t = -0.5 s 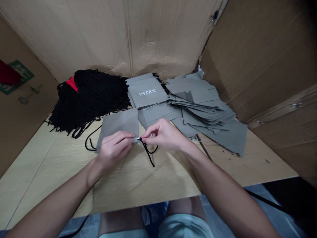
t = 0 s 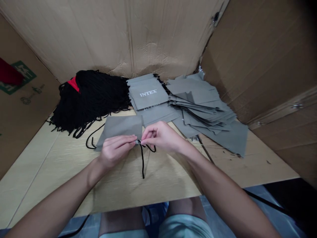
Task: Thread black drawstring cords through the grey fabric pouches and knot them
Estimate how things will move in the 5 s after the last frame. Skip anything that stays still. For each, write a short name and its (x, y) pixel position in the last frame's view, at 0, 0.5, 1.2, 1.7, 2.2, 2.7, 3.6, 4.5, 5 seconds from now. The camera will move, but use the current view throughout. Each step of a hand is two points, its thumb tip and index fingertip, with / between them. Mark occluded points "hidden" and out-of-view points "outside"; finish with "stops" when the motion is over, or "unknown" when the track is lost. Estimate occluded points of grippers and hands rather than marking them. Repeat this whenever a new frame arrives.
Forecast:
black drawstring cord: (142, 148) (137, 147) (139, 142) (137, 142) (137, 141) (139, 145) (138, 138) (135, 136) (140, 144)
long metal threading needle: (188, 139) (186, 139) (190, 134) (188, 137) (197, 140) (207, 143) (197, 128) (188, 125) (181, 135)
left hand: (134, 145)/(135, 146) (133, 145)/(136, 146) (133, 139)/(135, 138) (132, 139)/(135, 135) (133, 139)/(135, 137) (136, 142)/(141, 137) (131, 140)/(138, 135) (130, 135)/(131, 136) (136, 139)/(137, 140)
right hand: (139, 143)/(142, 142) (139, 141)/(144, 140) (147, 136)/(144, 137) (145, 134)/(146, 133) unknown

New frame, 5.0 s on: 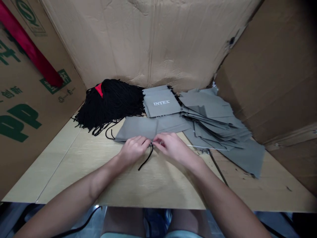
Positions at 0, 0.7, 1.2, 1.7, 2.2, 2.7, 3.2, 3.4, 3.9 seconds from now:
grey fabric pouch: (137, 128) (138, 131) (138, 131) (137, 130) (138, 128) (149, 127) (149, 124) stops
black drawstring cord: (151, 149) (153, 154) (149, 160) (151, 153) (155, 151) (167, 143) (125, 130) (124, 125) (124, 126)
long metal threading needle: (192, 146) (195, 157) (158, 149) (156, 146) (152, 141) (149, 137) (149, 132) (149, 129) (147, 127)
left hand: (148, 144)/(148, 144) (149, 149)/(149, 148) (150, 150)/(150, 149) (149, 148)/(149, 147) (151, 146)/(152, 142) (128, 136)/(129, 136) (124, 124)/(122, 124) stops
right hand: (156, 143)/(154, 143) (155, 147)/(156, 148) (158, 149)/(158, 149) (158, 146)/(157, 146) (156, 142)/(153, 142) (165, 137)/(164, 136) (168, 135)/(167, 134) (168, 133)/(167, 131) (166, 130)/(167, 128)

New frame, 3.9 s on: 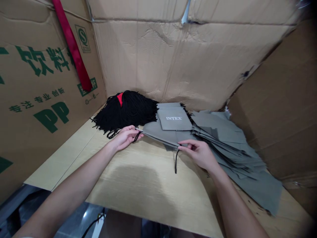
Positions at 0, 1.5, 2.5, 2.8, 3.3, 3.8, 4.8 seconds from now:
grey fabric pouch: (161, 135) (172, 126) (166, 128) (164, 127) (162, 129) (166, 127) (167, 127)
black drawstring cord: (138, 134) (136, 114) (134, 127) (135, 129) (141, 136) (137, 128) (140, 129)
long metal threading needle: (158, 139) (170, 123) (162, 129) (161, 131) (159, 135) (163, 131) (163, 131)
left hand: (138, 132)/(136, 131) (120, 119)/(118, 116) (133, 126)/(131, 127) (136, 126)/(135, 125) (149, 143)/(151, 143) (133, 128)/(132, 129) (135, 124)/(136, 120)
right hand: (178, 146)/(178, 144) (189, 139)/(188, 136) (186, 143)/(185, 139) (185, 143)/(184, 139) (183, 144)/(182, 141) (186, 143)/(186, 140) (186, 143)/(186, 140)

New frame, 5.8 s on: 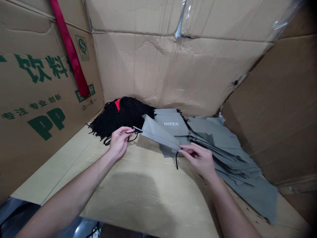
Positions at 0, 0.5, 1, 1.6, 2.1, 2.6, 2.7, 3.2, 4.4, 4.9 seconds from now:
grey fabric pouch: (159, 134) (160, 134) (158, 135) (157, 136) (158, 136) (158, 136) (158, 136) (156, 137) (151, 134) (154, 136)
black drawstring cord: (135, 135) (136, 134) (135, 135) (134, 138) (135, 137) (133, 134) (133, 134) (133, 137) (129, 141) (133, 141)
long metal threading needle: (157, 139) (157, 138) (157, 141) (156, 143) (158, 143) (158, 142) (158, 142) (158, 145) (165, 143) (166, 145)
left hand: (133, 132)/(130, 129) (133, 132)/(130, 128) (134, 133)/(130, 129) (139, 137)/(135, 130) (137, 134)/(131, 130) (141, 141)/(139, 129) (141, 141)/(139, 129) (141, 141)/(140, 138) (133, 134)/(134, 132) (136, 138)/(137, 135)

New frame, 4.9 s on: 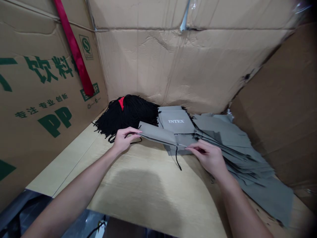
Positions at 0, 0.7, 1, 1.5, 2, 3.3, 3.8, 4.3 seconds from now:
grey fabric pouch: (158, 134) (161, 136) (162, 134) (166, 132) (175, 129) (166, 133) stops
black drawstring cord: (137, 139) (136, 139) (137, 138) (141, 132) (141, 122) (140, 135) stops
long metal threading needle: (171, 143) (164, 145) (165, 144) (166, 137) (176, 128) (166, 139) stops
left hand: (140, 135)/(141, 133) (143, 140)/(143, 142) (144, 140)/(139, 132) (144, 138)/(139, 129) (131, 127)/(129, 126) (137, 129)/(137, 130) (142, 132)/(141, 132) (141, 132)/(141, 132)
right hand: (188, 147)/(188, 149) (184, 149)/(185, 151) (186, 148)/(188, 149) (188, 146)/(190, 145) (196, 141)/(199, 140) (187, 147)/(189, 146) stops

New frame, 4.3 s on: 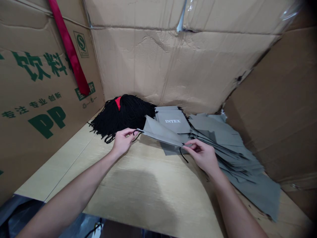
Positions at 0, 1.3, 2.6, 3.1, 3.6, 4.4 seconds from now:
grey fabric pouch: (161, 133) (161, 134) (161, 135) (158, 138) (154, 137) (154, 137)
black drawstring cord: (138, 134) (137, 138) (134, 138) (134, 146) (134, 142) (134, 143)
long metal threading needle: (160, 139) (161, 141) (160, 142) (160, 147) (169, 147) (174, 149)
left hand: (138, 132)/(138, 132) (140, 133)/(140, 133) (129, 124)/(129, 130) (142, 139)/(138, 142) (139, 137)/(134, 139) (139, 138)/(140, 138)
right hand: (183, 146)/(185, 146) (183, 147)/(185, 147) (183, 148)/(184, 147) (181, 149)/(182, 148) (185, 149)/(184, 150) (186, 151)/(186, 153)

